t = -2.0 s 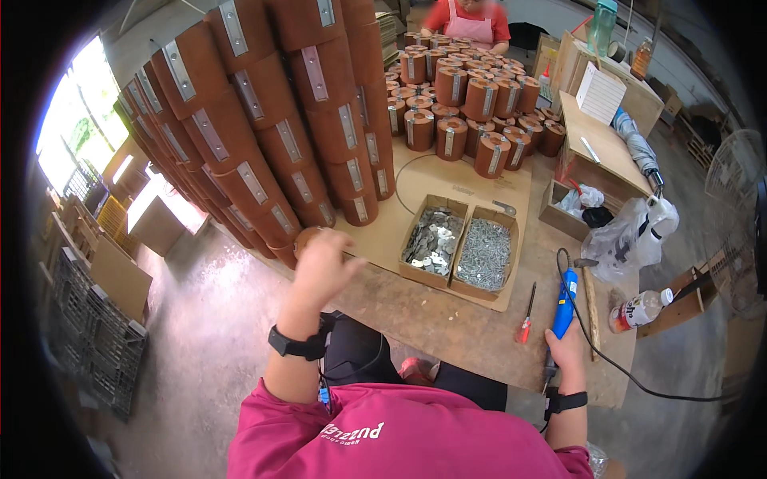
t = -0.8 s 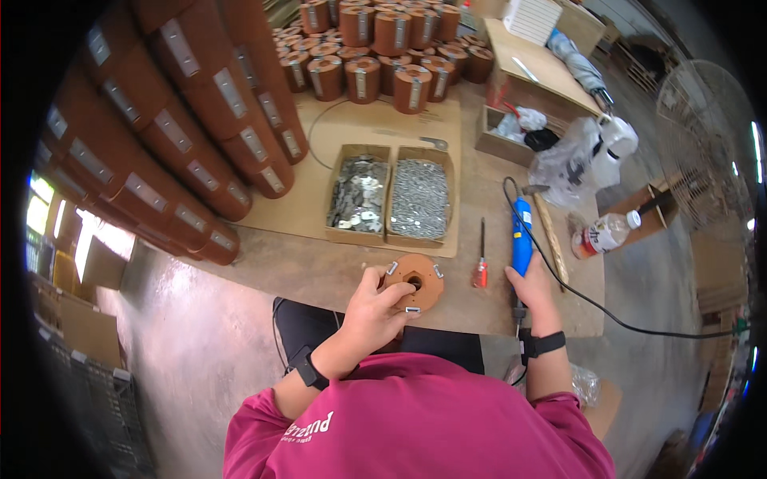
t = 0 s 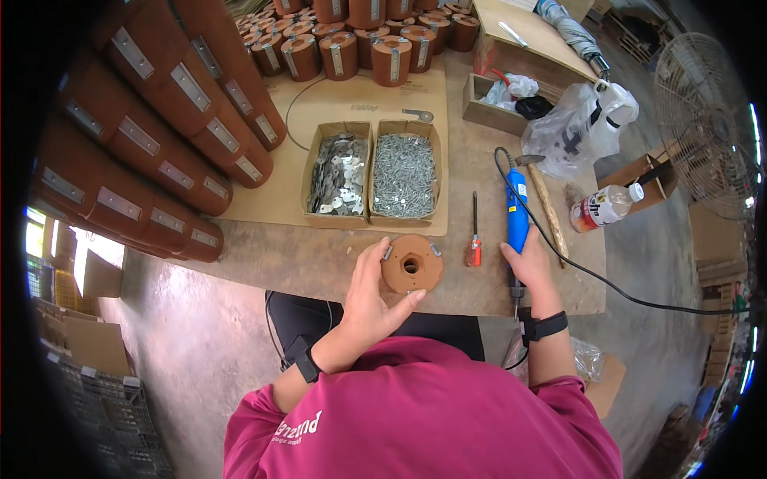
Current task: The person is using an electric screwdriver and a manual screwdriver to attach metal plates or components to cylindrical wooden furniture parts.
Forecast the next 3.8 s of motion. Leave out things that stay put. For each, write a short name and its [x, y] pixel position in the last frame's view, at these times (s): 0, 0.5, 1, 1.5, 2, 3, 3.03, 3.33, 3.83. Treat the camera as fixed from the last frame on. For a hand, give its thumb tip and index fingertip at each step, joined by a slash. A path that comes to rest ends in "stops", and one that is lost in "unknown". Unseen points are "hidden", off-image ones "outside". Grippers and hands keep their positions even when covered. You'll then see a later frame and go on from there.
left hand: [417, 293]/[386, 241] [401, 281]/[375, 231] [340, 193]/[339, 180] [343, 198]/[342, 188] [404, 278]/[408, 266] [414, 301]/[409, 286] stops

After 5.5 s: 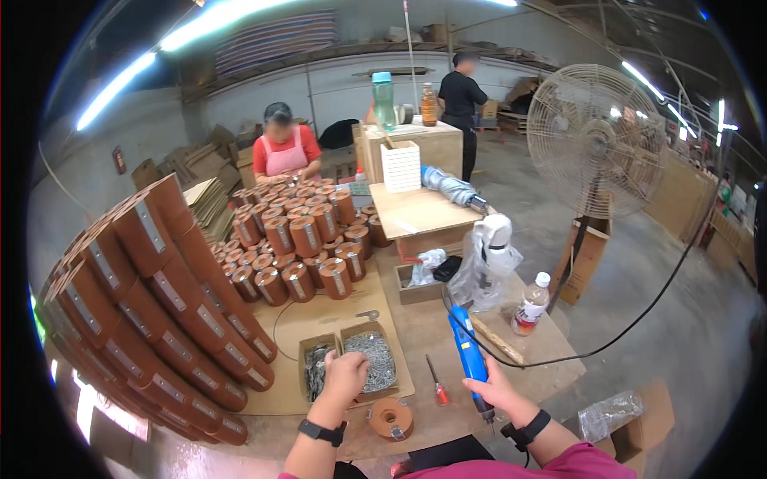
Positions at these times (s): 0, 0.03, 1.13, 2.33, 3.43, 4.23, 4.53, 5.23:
blue electric screwdriver: [471, 357] [471, 354] [577, 325] [480, 363] [440, 359] [422, 351] stops
left hand: [368, 364]/[367, 364] [368, 363]/[366, 364] [369, 381]/[367, 380] [380, 435]/[377, 426] [393, 438]/[399, 423] [409, 439]/[398, 422] stops
right hand: [465, 383]/[481, 355] [465, 380]/[481, 351] [532, 358]/[551, 294] [450, 380]/[469, 311] [387, 404]/[393, 357] [378, 404]/[383, 363] stops

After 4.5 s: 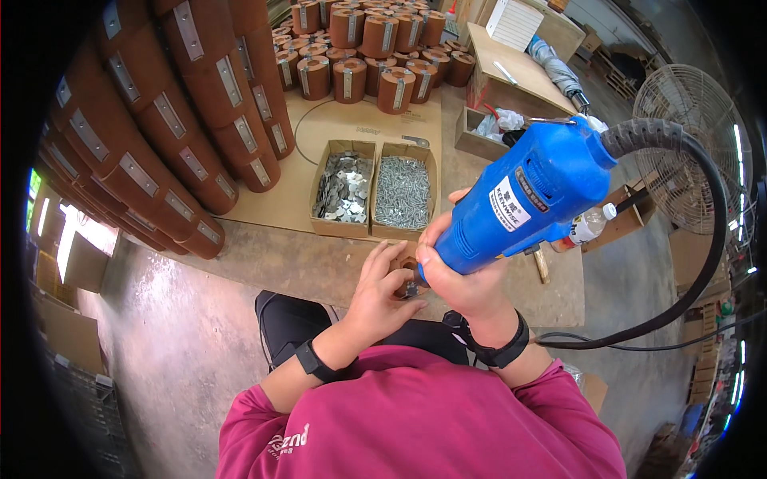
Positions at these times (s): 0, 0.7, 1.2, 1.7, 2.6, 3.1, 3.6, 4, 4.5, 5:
brown wooden cylinder with metal strips: [409, 266] [408, 268] [404, 268] [410, 266] [407, 265] [385, 258] [404, 257] stops
blue electric screwdriver: [513, 201] [513, 202] [503, 201] [568, 233] [531, 271] [518, 259] [508, 260] stops
small metal plate: [410, 289] [410, 291] [410, 290] [409, 289] [403, 290] [394, 269] [385, 247] stops
left hand: [419, 303]/[415, 275] [418, 298]/[412, 277] [418, 298]/[411, 278] [410, 300]/[409, 275] [420, 303]/[412, 272] [401, 295]/[388, 266] [396, 268]/[390, 238] [355, 193]/[353, 187] [357, 197]/[353, 192] [371, 229]/[373, 218]
right hand: [423, 251]/[455, 197] [424, 252]/[455, 196] [424, 252]/[451, 193] [544, 231]/[560, 205] [521, 263]/[527, 259] [499, 264]/[510, 250] [496, 258]/[497, 254] stops

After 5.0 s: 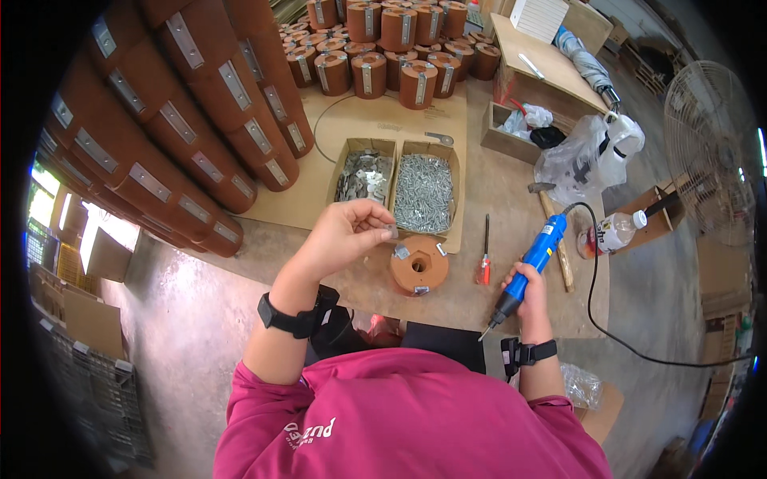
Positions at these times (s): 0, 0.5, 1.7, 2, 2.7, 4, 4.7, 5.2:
blue electric screwdriver: [532, 266] [533, 266] [533, 264] [532, 265] [513, 257] [555, 235] [594, 249] [634, 265]
small metal plate: [392, 232] hidden [420, 286] [420, 288] [385, 284] hidden hidden hidden
small silver screw: hidden hidden hidden hidden hidden [412, 196] [433, 275] [434, 282]
left hand: [388, 234]/[390, 223] [420, 289]/[426, 279] [419, 298]/[421, 277] [420, 299]/[420, 278] [406, 211]/[405, 199] [405, 199]/[406, 191] [426, 289]/[429, 285] [427, 282]/[434, 277]
right hand: [519, 264]/[521, 259] [519, 265]/[521, 258] [518, 265]/[522, 261] [519, 267]/[522, 262] [500, 263]/[502, 264] [530, 247]/[539, 235] unknown

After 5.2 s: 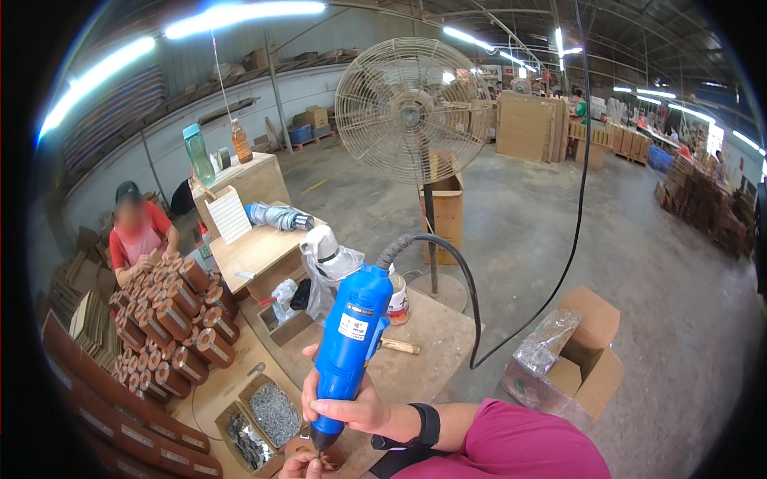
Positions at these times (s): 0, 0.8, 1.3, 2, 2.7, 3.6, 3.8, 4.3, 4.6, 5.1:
brown wooden cylinder with metal strips: [307, 451] [307, 451] [304, 455] [307, 454] [307, 454] [307, 453] [305, 454] [298, 465] [304, 459] [306, 458]
blue electric screwdriver: [350, 345] [269, 371] [261, 395] [256, 394] [252, 394] [382, 350] [389, 359] [384, 364] stops
small metal plate: [293, 457] [293, 457] [293, 457] [293, 457] [293, 457] [293, 457] [293, 457] [288, 454] [299, 444] [307, 442]
small metal plate: hidden hidden [319, 467] [314, 467] [310, 467] [300, 469] [279, 467] stops
left hand: [316, 460]/[314, 455] [324, 470]/[318, 458] [323, 472]/[317, 458] [340, 460]/[310, 452] [339, 458]/[317, 457] [337, 462]/[316, 456] [339, 464]/[315, 457] outside/[300, 469] [333, 466]/[303, 461] [290, 454]/[263, 435]
right hand: [318, 408]/[306, 349] [269, 437]/[251, 399] [270, 454]/[245, 417] [271, 453]/[248, 421] [270, 451]/[246, 420] [369, 353]/[370, 348] [376, 368]/[381, 364] stops

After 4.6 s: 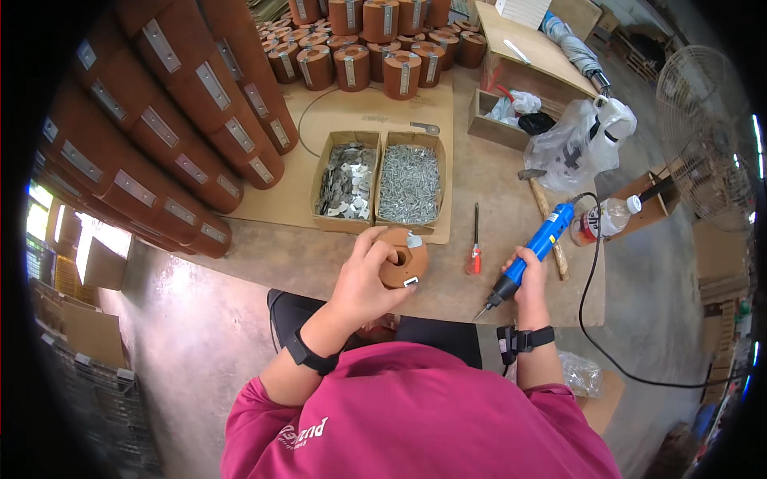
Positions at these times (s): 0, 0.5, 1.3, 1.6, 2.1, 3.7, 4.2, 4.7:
small metal plate: [413, 239] [428, 249] stops
small metal plate: hidden hidden hidden [351, 181] [415, 286] stops
left hand: [410, 287]/[393, 255] [391, 238]/[382, 192] [358, 208]/[353, 198] [358, 191]/[357, 185] [415, 277]/[422, 271] [409, 295]/[407, 277] [408, 294]/[407, 278] [417, 204]/[419, 176]

